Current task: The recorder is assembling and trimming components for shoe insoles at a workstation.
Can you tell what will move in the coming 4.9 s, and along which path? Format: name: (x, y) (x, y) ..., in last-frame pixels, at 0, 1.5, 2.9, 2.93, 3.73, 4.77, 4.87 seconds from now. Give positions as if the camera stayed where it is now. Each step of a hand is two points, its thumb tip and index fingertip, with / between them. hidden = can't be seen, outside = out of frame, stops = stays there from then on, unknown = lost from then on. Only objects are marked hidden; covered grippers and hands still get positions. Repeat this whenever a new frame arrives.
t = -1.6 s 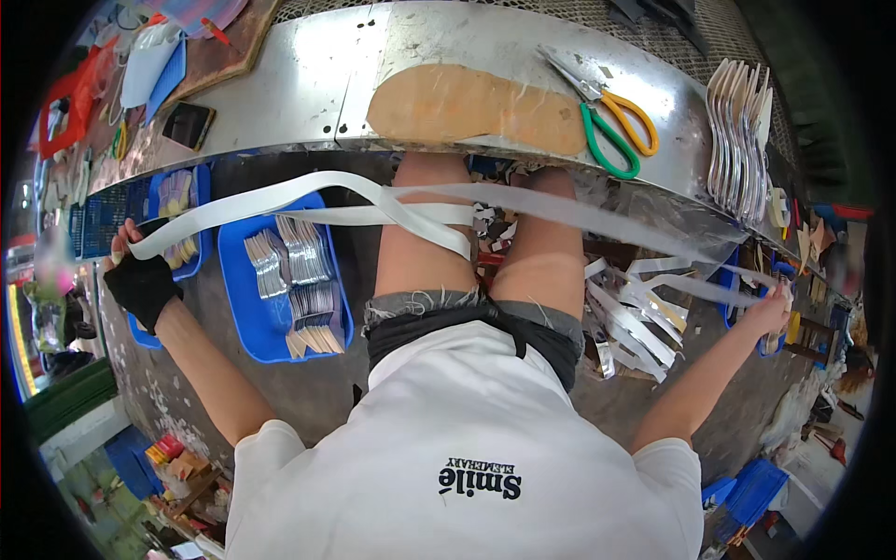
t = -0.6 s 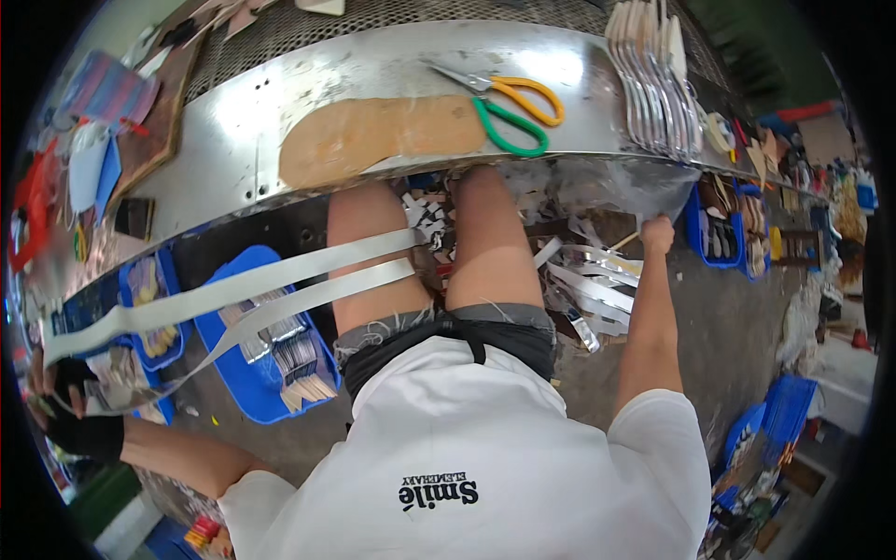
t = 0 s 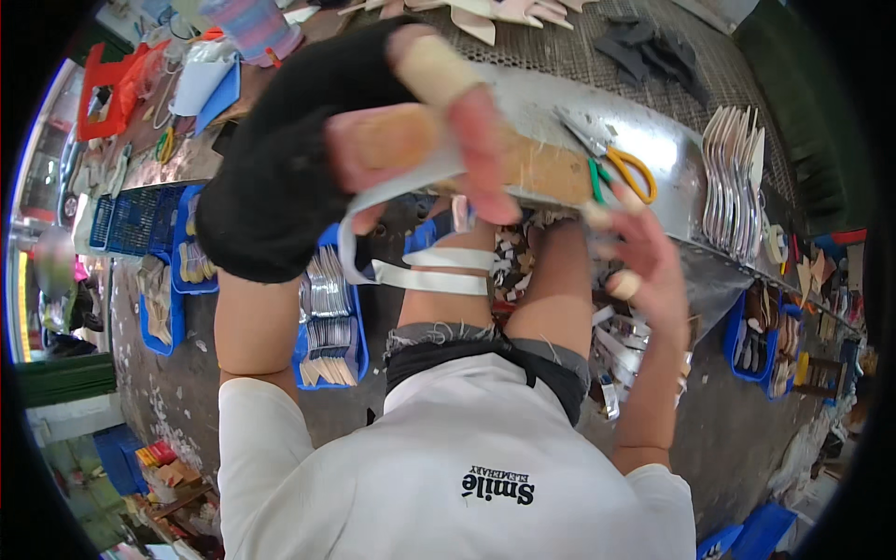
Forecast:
silver strip with white backing: (367, 203) (487, 321) stops
pink and cream insole: hidden hidden hidden hidden (502, 37) (502, 83) (487, 91)
pink and cream insole: hidden (381, 4) (381, 4) (391, 9) (377, 59) (411, 90) (401, 93)
pink and cream insole: hidden hidden outside outside (422, 36) stops
left hand: (389, 138)/(445, 127) (368, 148)/(373, 137) outside outside (409, 93)/(407, 100) (398, 103)/(394, 94) (404, 96)/(378, 89)
right hand: (599, 287)/(619, 196) (627, 199)/(621, 189) (585, 78)/(582, 64) (586, 76)/(582, 62) (511, 61)/(516, 62) (552, 112)/(554, 97) (535, 113)/(544, 90)

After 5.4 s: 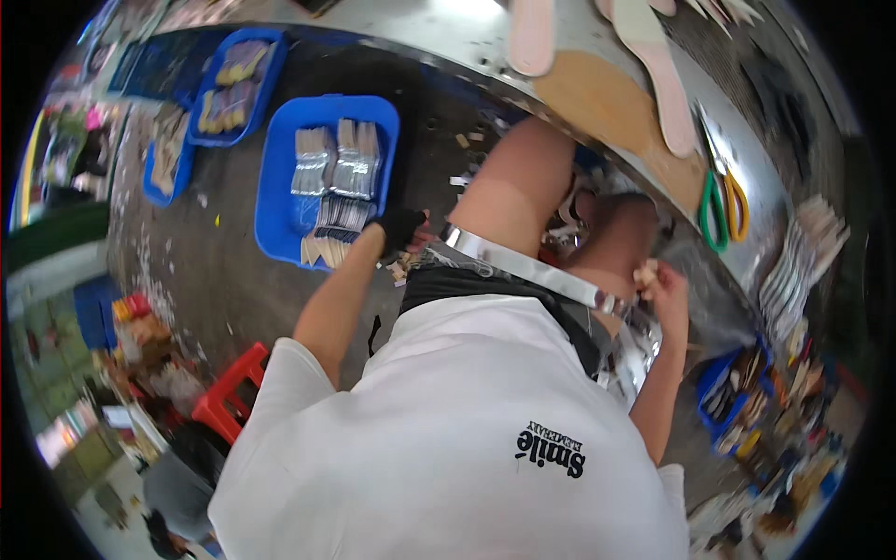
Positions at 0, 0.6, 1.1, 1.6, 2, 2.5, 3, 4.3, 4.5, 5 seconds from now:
silver strip with white backing: (529, 269) (472, 247) (591, 300) stops
silver strip with white backing: hidden hidden (596, 168) (622, 222) (628, 215) (642, 215) (678, 313) hidden hidden (584, 304)
left hand: (424, 212)/(424, 222) (253, 117)/(284, 112) (550, 210)/(559, 189) (623, 207)/(632, 190) (644, 200)/(649, 191) (637, 208)/(638, 190) (210, 175)/(214, 180) (543, 246)/(553, 234) (548, 265)/(558, 250) (682, 238)/(704, 236)
right hand: (643, 273)/(640, 263) (627, 283)/(629, 267) (626, 211)/(628, 196) (658, 206)/(666, 197) (663, 210)/(672, 206) (648, 220)/(652, 200) (750, 405)/(754, 394) (801, 287)/(807, 290) (815, 337)/(820, 330) (602, 278)/(599, 278)

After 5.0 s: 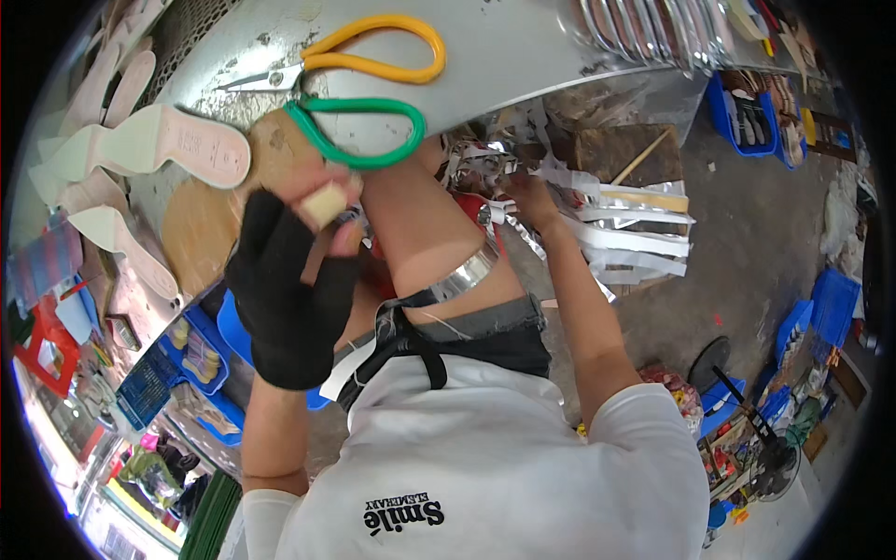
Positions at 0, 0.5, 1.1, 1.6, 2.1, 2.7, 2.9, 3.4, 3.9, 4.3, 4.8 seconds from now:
scissors with green and yellow handles: (329, 84) (329, 84) (329, 84) (329, 84) (329, 84) (329, 84) (329, 84) (329, 84) (329, 84) (329, 84) (330, 65)
silver strip with white backing: (511, 224) (492, 221) (503, 208) (510, 205) (523, 200) hidden outside (206, 369) (226, 395) (237, 358) (248, 316)
left hand: (342, 225)/(346, 188) (362, 123)/(364, 92) (416, 114)/(404, 39) (419, 114)/(419, 75) (404, 125)/(373, 45) (168, 545)/(154, 497) (177, 521)/(118, 467) (177, 405)/(177, 395) (189, 404)/(183, 387) (213, 373)/(203, 347) (249, 340)/(251, 332)
right hand: (498, 187)/(500, 186) (485, 192)/(484, 183) (477, 159)/(477, 150) (459, 244)/(450, 236) (501, 191)/(491, 170) unknown

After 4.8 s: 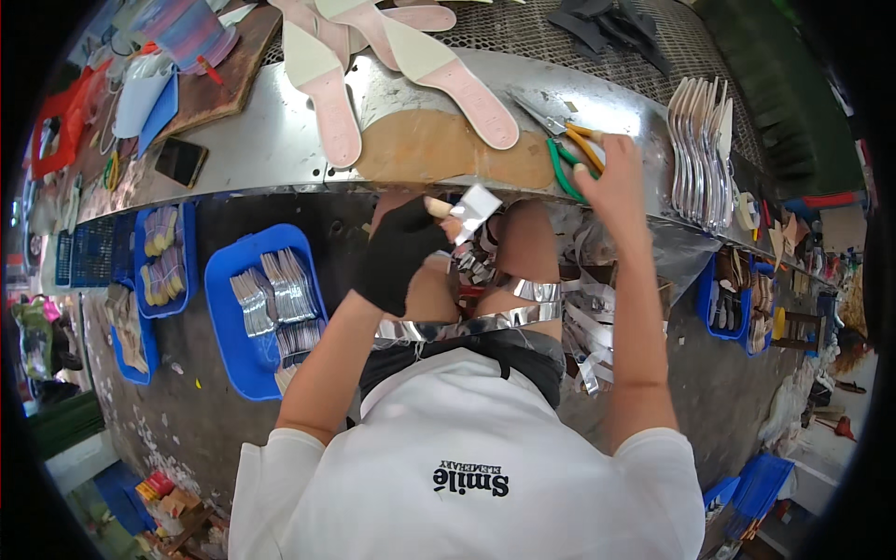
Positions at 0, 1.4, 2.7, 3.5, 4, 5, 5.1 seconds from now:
scissors with green and yellow handles: (564, 140) (596, 124) (608, 112) stops
silver strip with white backing: (473, 213) (473, 204) (268, 232) (423, 261) (530, 216) (479, 184) (492, 179)
pink and cream insole: (448, 77) (448, 77) (448, 77) (408, 67) (457, 130) (452, 157) (460, 151)
left hand: (452, 228)/(452, 226) (483, 167)/(492, 150) (57, 116)/(65, 98) (502, 77)/(502, 55) (430, 106)/(432, 86) (425, 129)/(431, 106) (426, 122)/(435, 103)
right hand: (578, 168)/(591, 147) (583, 158)/(594, 131) (553, 324)/(559, 315) (531, 114)/(515, 95) (558, 142)/(548, 148) (465, 115)/(461, 105) (467, 114)/(467, 108)

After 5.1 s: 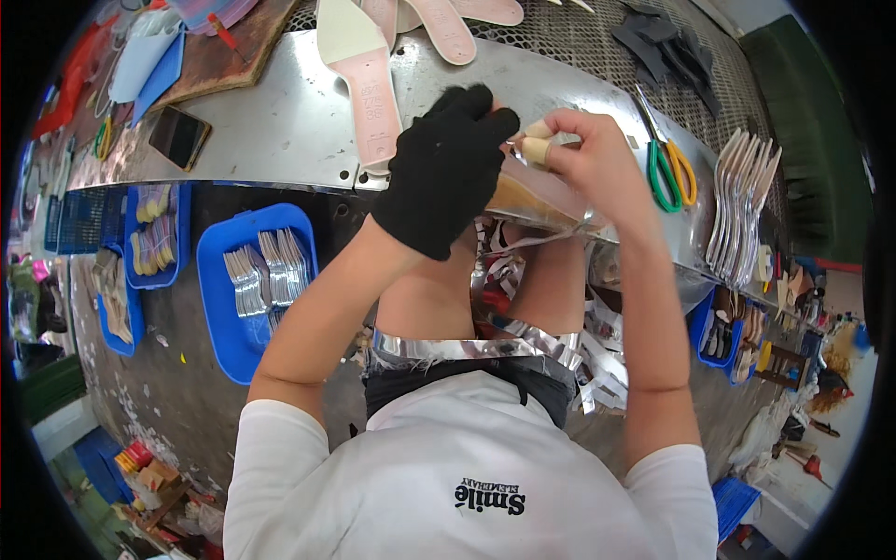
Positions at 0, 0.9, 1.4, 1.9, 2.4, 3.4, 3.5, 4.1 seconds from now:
silver strip with white backing: (560, 231) (614, 261) (599, 207) (595, 283) (578, 257) (520, 158) (529, 152) (477, 166)
pink and cream insole: (511, 175) (529, 191) (543, 196) (506, 298) (479, 311) (484, 232) (490, 228) (471, 227)
left hand: (495, 148)/(512, 129) (544, 181)/(555, 159) (563, 196)/(567, 175) (511, 323)/(482, 298) (509, 314)/(500, 331) (489, 140)/(486, 125) (490, 132)/(490, 119) (493, 197)/(503, 189)
right hand: (541, 146)/(541, 137) (600, 207)/(595, 194) (597, 213)/(605, 205) (627, 288)/(632, 294) (612, 322)/(605, 300) (521, 247)/(530, 240) (521, 248)/(525, 243) (566, 245)/(559, 226)

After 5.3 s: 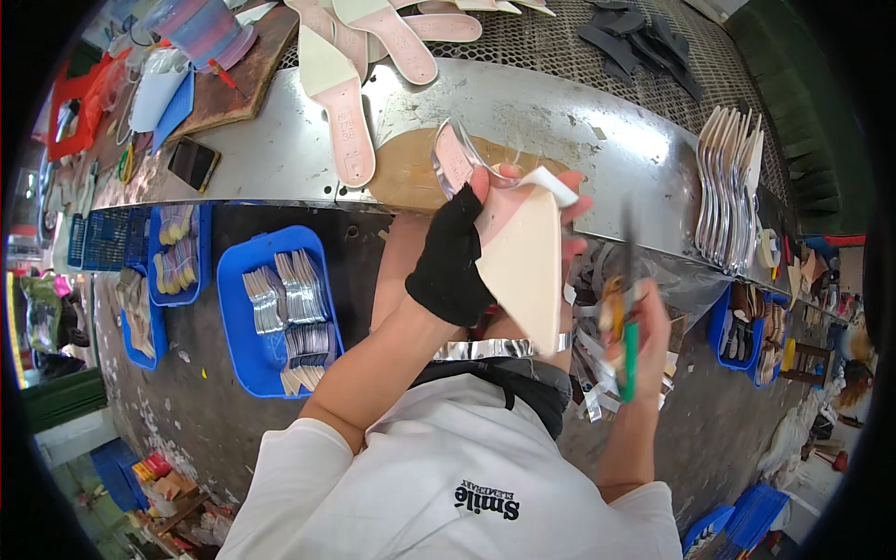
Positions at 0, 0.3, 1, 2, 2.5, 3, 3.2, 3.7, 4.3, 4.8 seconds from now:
scissors with green and yellow handles: (623, 308) (595, 336) (595, 139) stops
silver strip with white backing: (490, 168) (500, 184) (497, 164) (567, 213) (549, 248) (572, 218) (528, 222) (526, 201) (526, 177) (514, 183)
pink and cream insole: (507, 231) (515, 238) (500, 220) (527, 262) (518, 269) (540, 232) (505, 233) (528, 240) (527, 223) (516, 228)
left hand: (474, 170)/(514, 181) (483, 186)/(514, 193) (525, 226)/(520, 209) (537, 244)/(518, 249) (535, 248)/(519, 244) (516, 243)/(530, 210) (513, 232)/(503, 174) (496, 290)/(510, 245) (496, 274)/(501, 224) (487, 269)/(490, 226)
right hand: (596, 336)/(615, 301) (554, 328)/(581, 299) (550, 239)/(555, 241) (591, 148)/(588, 177) (547, 166)/(567, 135) (562, 124)/(567, 150) (533, 178)/(527, 188) (597, 128)/(586, 120) (513, 178)/(580, 85) (565, 124)/(559, 136)

